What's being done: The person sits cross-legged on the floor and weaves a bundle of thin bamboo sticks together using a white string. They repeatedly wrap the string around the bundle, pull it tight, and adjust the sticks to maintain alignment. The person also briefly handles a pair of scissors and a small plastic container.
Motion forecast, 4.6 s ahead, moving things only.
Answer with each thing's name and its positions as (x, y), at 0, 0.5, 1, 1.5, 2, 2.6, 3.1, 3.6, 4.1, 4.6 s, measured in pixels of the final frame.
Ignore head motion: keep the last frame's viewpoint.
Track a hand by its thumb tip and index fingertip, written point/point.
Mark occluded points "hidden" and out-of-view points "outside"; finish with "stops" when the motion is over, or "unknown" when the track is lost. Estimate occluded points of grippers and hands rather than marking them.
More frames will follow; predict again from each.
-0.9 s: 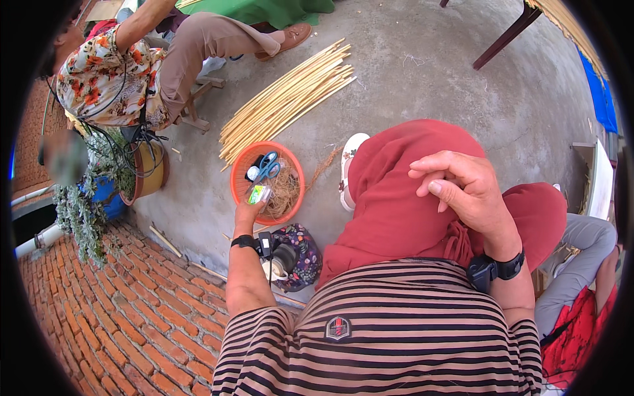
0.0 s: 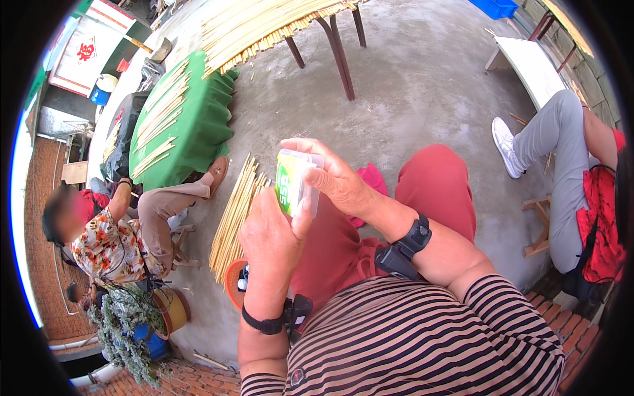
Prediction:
small clear plastic box with green label: (297, 182) (320, 152) (344, 153) (341, 160) (271, 182) (249, 299) (259, 297) stops
left hand: (308, 202)/(276, 198) (203, 160)/(238, 147) (319, 151)/(302, 122) (362, 217)/(327, 161) (267, 206)/(248, 185) (256, 301)/(241, 299) (291, 329)/(283, 324) (318, 335)/(315, 327) (320, 335)/(323, 329) (322, 336)/(324, 333)
right hand: (303, 175)/(285, 142) (363, 124)/(324, 117) (373, 129)/(334, 121) (369, 133)/(327, 120) (361, 132)/(324, 132) (326, 163)/(317, 165) (309, 172)/(302, 170) (312, 174)/(305, 172) (318, 171)/(311, 169) (323, 170)/(317, 169)

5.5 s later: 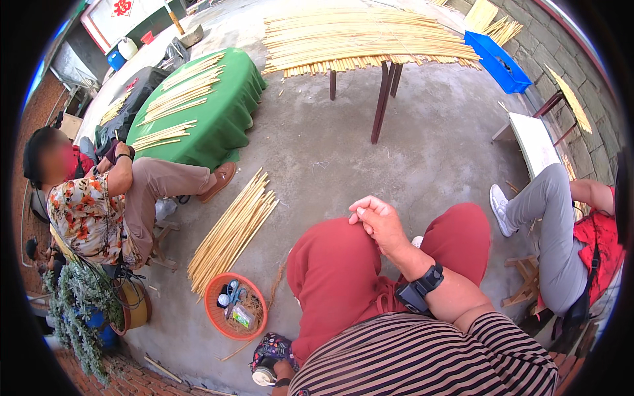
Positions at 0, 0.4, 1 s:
left hand: (291, 365)/(287, 363) (282, 355)/(279, 355) (282, 358)/(282, 357)

